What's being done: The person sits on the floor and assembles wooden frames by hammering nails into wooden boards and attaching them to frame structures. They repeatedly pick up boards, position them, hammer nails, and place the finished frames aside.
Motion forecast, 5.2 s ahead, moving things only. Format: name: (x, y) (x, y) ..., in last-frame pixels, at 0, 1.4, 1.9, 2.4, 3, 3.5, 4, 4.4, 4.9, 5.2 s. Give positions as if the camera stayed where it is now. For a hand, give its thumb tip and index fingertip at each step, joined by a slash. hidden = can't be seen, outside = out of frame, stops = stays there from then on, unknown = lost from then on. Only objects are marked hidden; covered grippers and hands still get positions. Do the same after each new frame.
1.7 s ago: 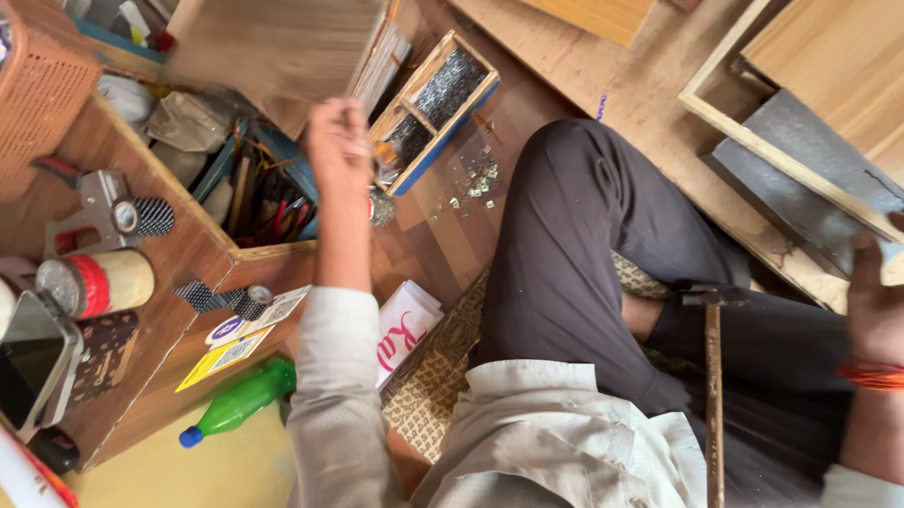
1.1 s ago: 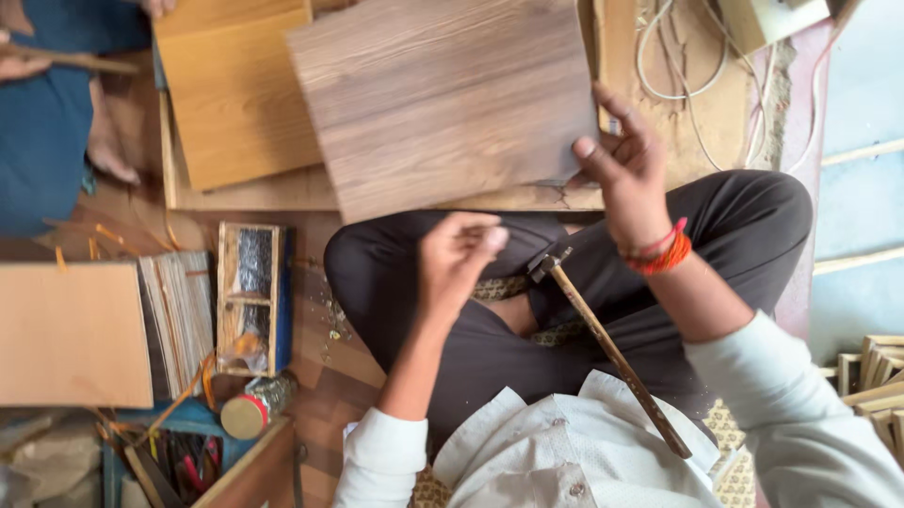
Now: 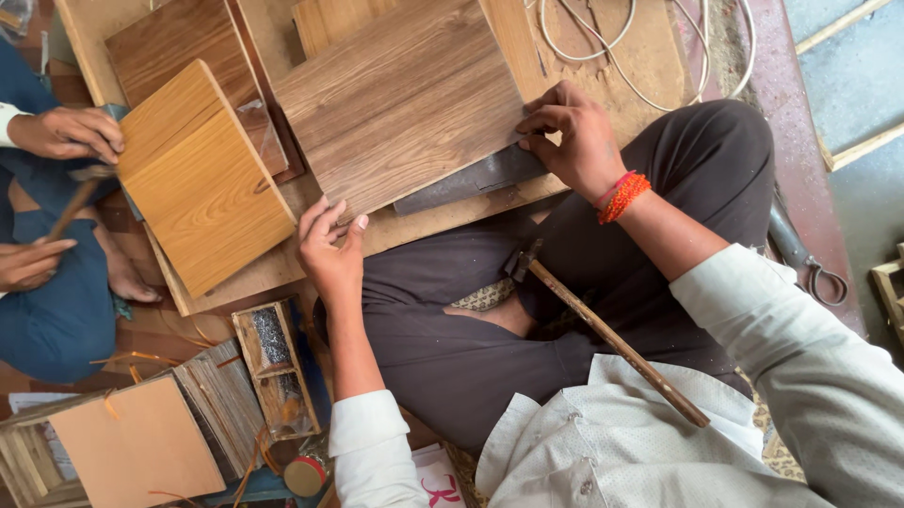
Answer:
dark brown wood-grain board: (400, 102) (404, 84) (394, 102) (391, 108) (389, 108) (391, 119) (405, 130) (392, 128) stops
left hand: (361, 218)/(342, 201) (362, 199)/(308, 148) (361, 218)/(340, 208) (356, 219)/(335, 210) (358, 218)/(338, 204) (341, 238)/(319, 220) (287, 342)/(284, 334) (286, 341)/(284, 336) (278, 349)/(276, 347) (300, 283)/(288, 274)
right hand: (524, 143)/(519, 126) (514, 94)/(524, 21) (530, 129)/(518, 122) (524, 133)/(513, 123) (523, 132)/(517, 128) (527, 129)/(518, 123) (534, 126)/(525, 126) (557, 264)/(540, 224) (599, 376)/(569, 307) (628, 358)/(603, 292)

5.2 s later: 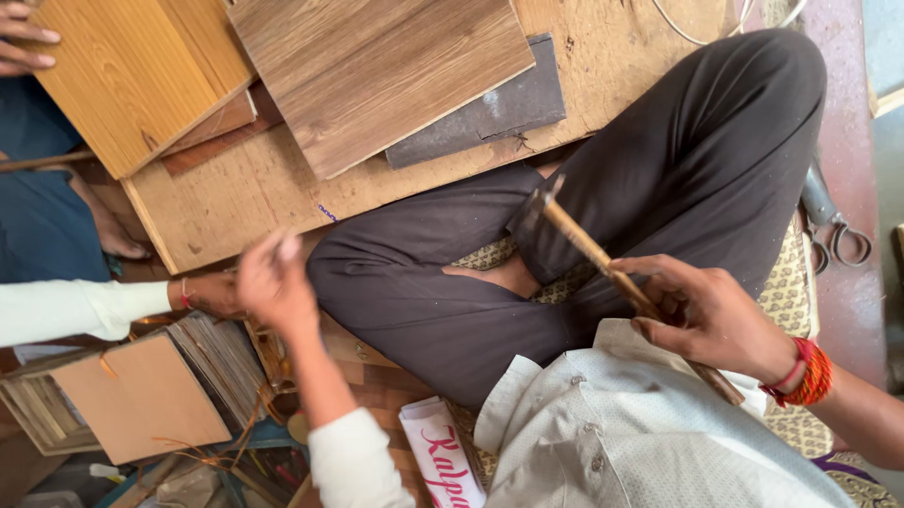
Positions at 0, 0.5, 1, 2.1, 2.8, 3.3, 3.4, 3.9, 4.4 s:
dark brown wood-grain board: (381, 68) (374, 68) (369, 75) (369, 63) (392, 87) (443, 66) stops
wooden-handled hammer: (633, 296) (631, 128) (585, 127) (571, 137) (548, 128) (489, 146) stops
left hand: (289, 241)/(276, 231) (503, 79)/(492, 75) (507, 78)/(491, 76) (472, 82)/(477, 28) (351, 168)/(331, 152) (354, 163)/(331, 143) (290, 195)/(270, 182) (283, 299)/(278, 291) (266, 288)/(262, 288)
right hand: (635, 325)/(613, 255) (664, 220)/(674, 166) (636, 212)/(627, 163) (618, 216)/(605, 172) (589, 208)/(579, 156) (547, 216)/(523, 172) stops

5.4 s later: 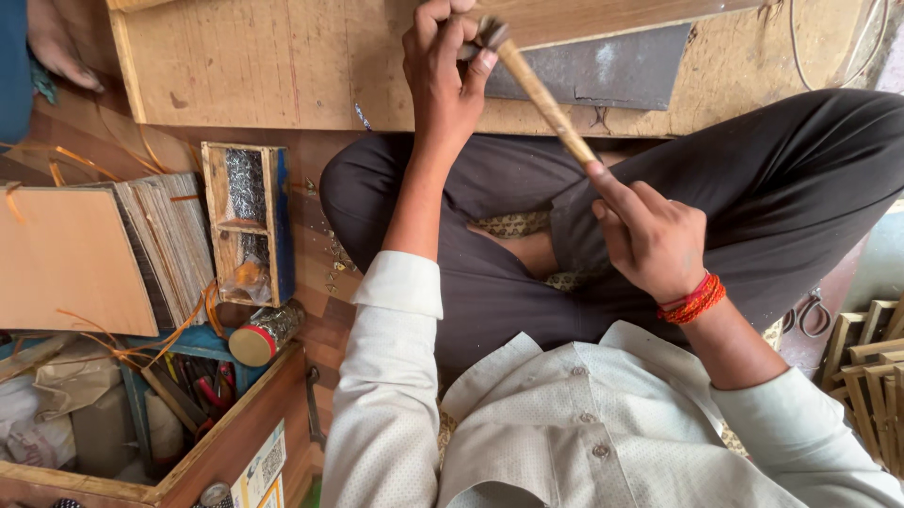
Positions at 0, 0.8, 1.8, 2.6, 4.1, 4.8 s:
dark brown wood-grain board: (593, 14) (609, 7) (597, 11) (587, 3) outside outside
wooden-handled hammer: (558, 120) (592, 97) (585, 120) (665, 109) (754, 132) (659, 134)
left hand: (494, 54)/(485, 40) (464, 43)/(465, 4) (460, 65)/(463, 12) (258, 196)/(256, 191) (564, 34)/outside (566, 30)/outside
right hand: (603, 207)/(594, 165) (611, 193)/(624, 162) (632, 211)/(628, 159) (663, 214)/(701, 173) (720, 213)/(742, 172) (681, 223)/(686, 175)

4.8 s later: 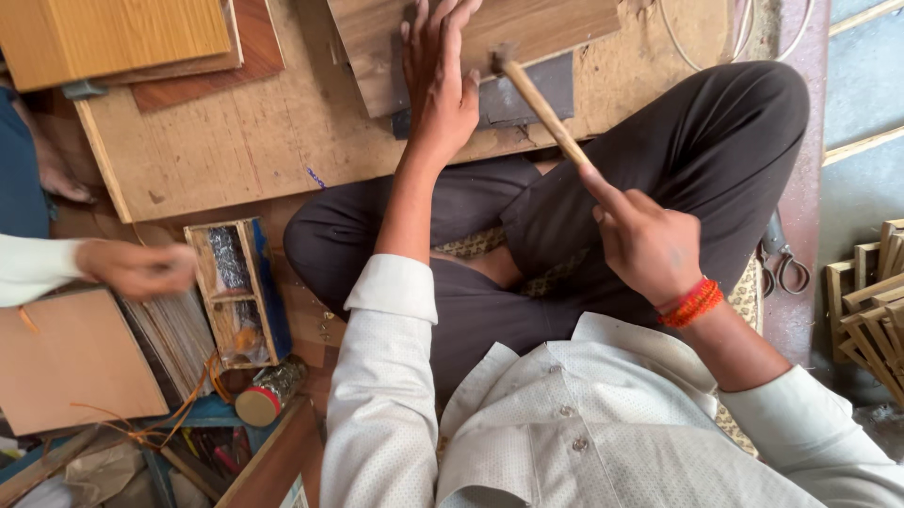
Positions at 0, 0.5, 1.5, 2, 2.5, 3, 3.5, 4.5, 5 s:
dark brown wood-grain board: (473, 35) (473, 29) (428, 3) (431, 27) (428, 33) (422, 38) (422, 43) (407, 56) (406, 54)
wooden-handled hammer: (562, 138) (601, 270) (615, 285) (615, 285) (615, 285) (615, 285) (615, 285) (595, 219) (580, 115)
left hand: (471, 65)/(473, 1) (405, 95)/(394, 100) (271, 60)/(214, 13) (256, 248)/(253, 245) (245, 261)/(241, 255) (243, 260)/(238, 258) (329, 99)/(330, 92) (513, 64)/(504, 55) (515, 68)/(503, 60)
right hand: (608, 212)/(593, 170) (634, 325)/(624, 278) (546, 84)/(580, 2) (534, 87)/(533, 53) (537, 71)/(536, 66) (527, 80)/(525, 77) (523, 79)/(519, 68) (609, 264)/(620, 186) (604, 191)/(604, 130)

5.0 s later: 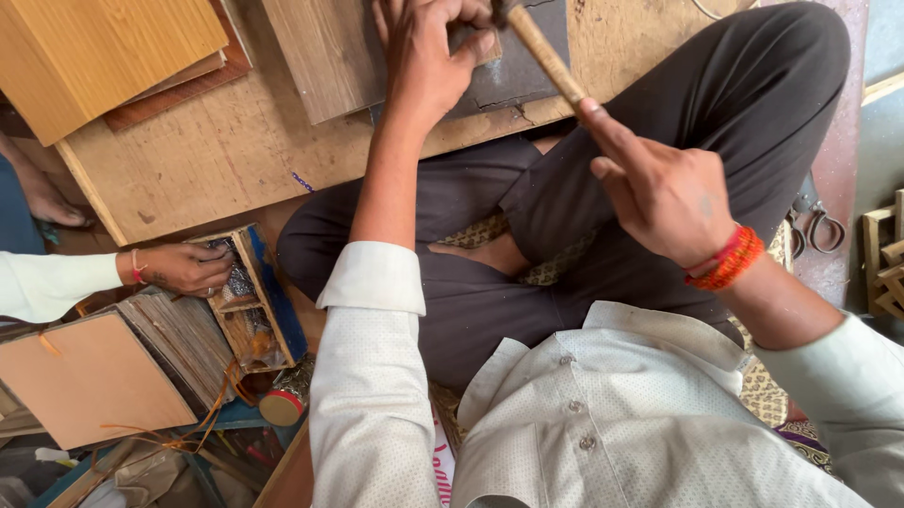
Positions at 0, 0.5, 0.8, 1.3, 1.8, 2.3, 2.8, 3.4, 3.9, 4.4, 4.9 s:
dark brown wood-grain board: (367, 40) (373, 32) (371, 33) (376, 29) (378, 27) outside outside (401, 22) (401, 22) (401, 22) (390, 27)
wooden-handled hammer: (568, 87) (621, 97) (622, 98) (552, 79) (579, 77) (630, 40) (646, 32) (565, 89) (578, 94) (601, 85) (605, 80)
left hand: (493, 38)/(479, 31) (472, 32)/outside (468, 31)/outside (465, 24)/outside (399, 75)/(332, 70) (281, 62)/(288, 67) outside (254, 274)/(245, 256) (242, 272)/(241, 268) (391, 64)/(393, 65) (526, 14)/(509, 12)
right hand: (602, 171)/(595, 105) (608, 170)/(621, 125) (609, 166)/(626, 132) (587, 172)/(576, 113) (586, 164)/(609, 96) (608, 143)/(652, 70) (613, 135)/(665, 62) (576, 171)/(589, 102) (599, 173)/(604, 108) (618, 172)/(625, 107) (628, 176)/(635, 116)

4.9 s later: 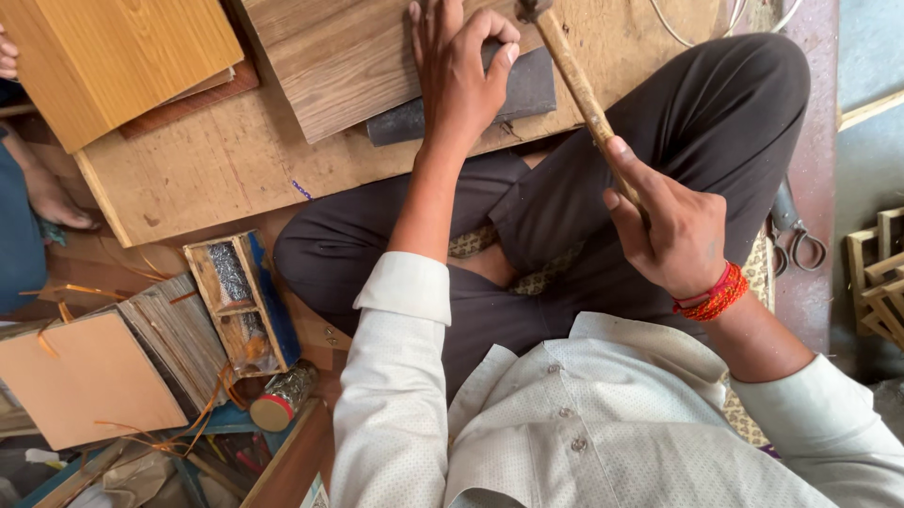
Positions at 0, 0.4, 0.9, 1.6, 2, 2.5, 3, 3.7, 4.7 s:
wooden-handled hammer: (586, 102) (591, 102) (587, 95) (592, 117) (579, 105) (571, 97) (568, 105) (518, 121) (492, 135)
left hand: (516, 40)/(500, 38) (518, 41)/(502, 41) (491, 49)/(506, 9) (485, 43)/(500, 3) (236, 257)/(235, 255) (251, 280)/(247, 271) (240, 276)/(239, 273) (383, 94)/(373, 72) (418, 84)/(394, 74)
right hand: (608, 192)/(612, 135) (612, 198)/(615, 142) (620, 187)/(620, 135) (612, 197)/(602, 129) (598, 187)/(591, 119) (593, 181)/(586, 117) (592, 184)/(583, 119) (555, 197)/(535, 139) (538, 212)/(525, 157)

